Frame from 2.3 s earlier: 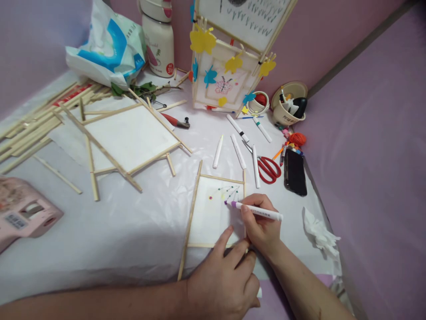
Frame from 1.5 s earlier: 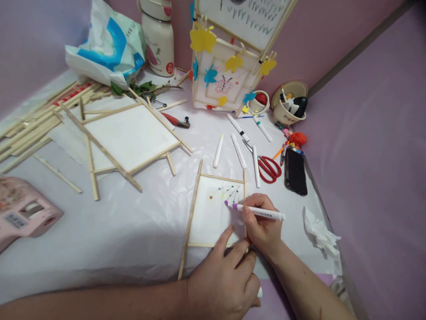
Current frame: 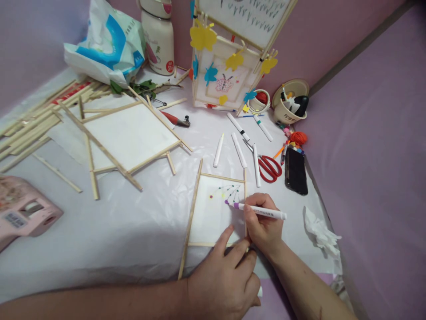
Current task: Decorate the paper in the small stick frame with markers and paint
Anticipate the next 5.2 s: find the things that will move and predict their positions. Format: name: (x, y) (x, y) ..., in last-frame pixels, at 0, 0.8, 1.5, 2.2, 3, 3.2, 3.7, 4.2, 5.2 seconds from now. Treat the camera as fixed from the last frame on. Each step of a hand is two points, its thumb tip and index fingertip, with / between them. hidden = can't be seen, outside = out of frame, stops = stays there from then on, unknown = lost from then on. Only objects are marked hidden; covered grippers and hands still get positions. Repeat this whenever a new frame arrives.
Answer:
white marker with purple tip: (258, 210) (257, 209) (255, 210) (269, 213) (286, 243) (272, 246) (255, 249) (250, 253) (201, 116)
white marker cap: (260, 292) (261, 292) (260, 291) (260, 291) (215, 246) (217, 246) (215, 252) (215, 262) (187, 225)
left hand: (264, 303)/(252, 279) (264, 301)/(252, 278) (264, 303)/(252, 278) (265, 302)/(252, 278) (222, 252)/(212, 238) (227, 260)/(214, 240) (225, 264)/(209, 255) (224, 271)/(209, 265) (193, 226)/(195, 216)
right hand: (246, 206)/(247, 209) (246, 206)/(246, 208) (244, 207)/(245, 209) (256, 206)/(258, 209) (299, 233)/(279, 241) (279, 238)/(261, 245) (257, 242)/(244, 251) (253, 242)/(243, 258) (253, 172)/(246, 164)

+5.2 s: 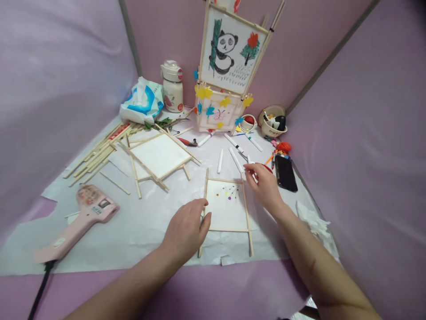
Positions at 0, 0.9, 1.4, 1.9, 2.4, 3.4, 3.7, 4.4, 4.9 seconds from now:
white marker cap: (203, 212) (207, 197) (204, 188) (201, 186) (198, 185) (196, 183) (195, 178) hidden hidden
left hand: (207, 213)/(208, 206) (212, 200)/(212, 197) (208, 189)/(209, 190) (206, 186)/(207, 185) (204, 185)/(204, 186) (205, 182)/(202, 182) (200, 180)/(199, 178) (200, 183)/(200, 184) (199, 185)/(199, 183)
right hand: (247, 172)/(241, 167) (263, 188)/(257, 188) (259, 162)/(254, 163) (257, 148)/(256, 145) (261, 151)/(258, 150) (255, 153)/(251, 153) stops

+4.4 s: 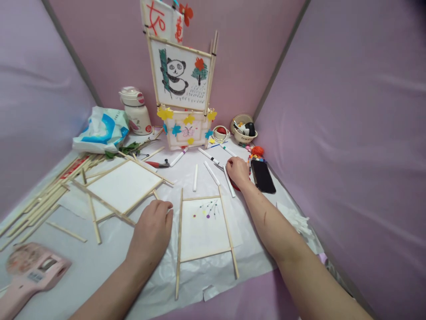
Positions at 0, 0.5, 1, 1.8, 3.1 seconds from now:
red-orange yarn ball: (257, 151) (257, 151) (256, 150) (254, 148) (235, 147)
right hand: (230, 163)/(228, 164) (230, 163)/(228, 164) (254, 149)/(252, 147) (250, 150)/(257, 147) unknown

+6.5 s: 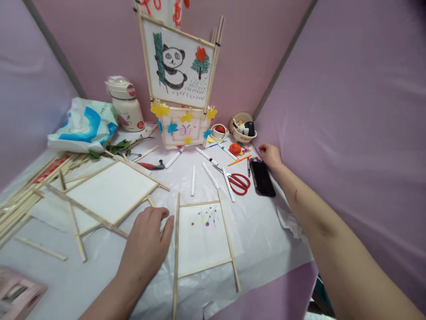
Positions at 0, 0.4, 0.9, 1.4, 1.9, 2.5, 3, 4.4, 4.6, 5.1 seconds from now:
small orange paint pot: hidden hidden (259, 150) (221, 229) (203, 245) (207, 248) (208, 254) (209, 257) stops
left hand: (172, 217)/(168, 218) (170, 215)/(167, 215) (170, 217)/(167, 214) (201, 238)/(202, 233) (201, 239)/(208, 248) (208, 245)/(212, 244) (211, 251)/(209, 249) (213, 256)/(214, 243) (213, 261)/(213, 240) (211, 262)/(217, 246)
right hand: (260, 151)/(256, 150) (257, 153)/(257, 153) (255, 149)/(255, 148) (220, 236)/(221, 227) (211, 257)/(207, 239) (215, 251)/(206, 243) (214, 258)/(205, 252) (217, 267)/(206, 257) (217, 264)/(206, 259) (218, 263)/(212, 268)

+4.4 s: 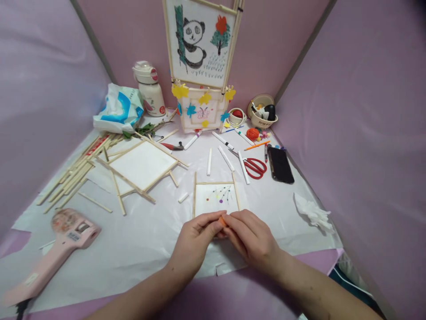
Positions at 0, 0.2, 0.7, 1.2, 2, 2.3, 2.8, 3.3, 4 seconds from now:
small orange paint pot: (222, 222) (222, 222) (223, 225) (223, 224) (228, 228) (233, 234) (229, 233) (206, 229) (210, 227)
thin blue paintbrush: (230, 130) (230, 130) (230, 130) (230, 130) (230, 130) (230, 130) (230, 130) (238, 137) (255, 154)
left hand: (226, 222)/(227, 213) (225, 227)/(226, 210) (224, 227)/(229, 216) (225, 227)/(230, 216) (229, 231)/(235, 217) (232, 240)/(235, 206) (231, 240)/(234, 209) (208, 234)/(210, 205) (211, 230)/(212, 203)
right hand: (229, 231)/(219, 220) (229, 228)/(219, 222) (230, 229)/(225, 232) (232, 227)/(225, 231) (236, 224)/(228, 229) (239, 218)/(239, 231) (238, 205)/(237, 216) (227, 131)/(226, 130) (254, 141)/(251, 130)

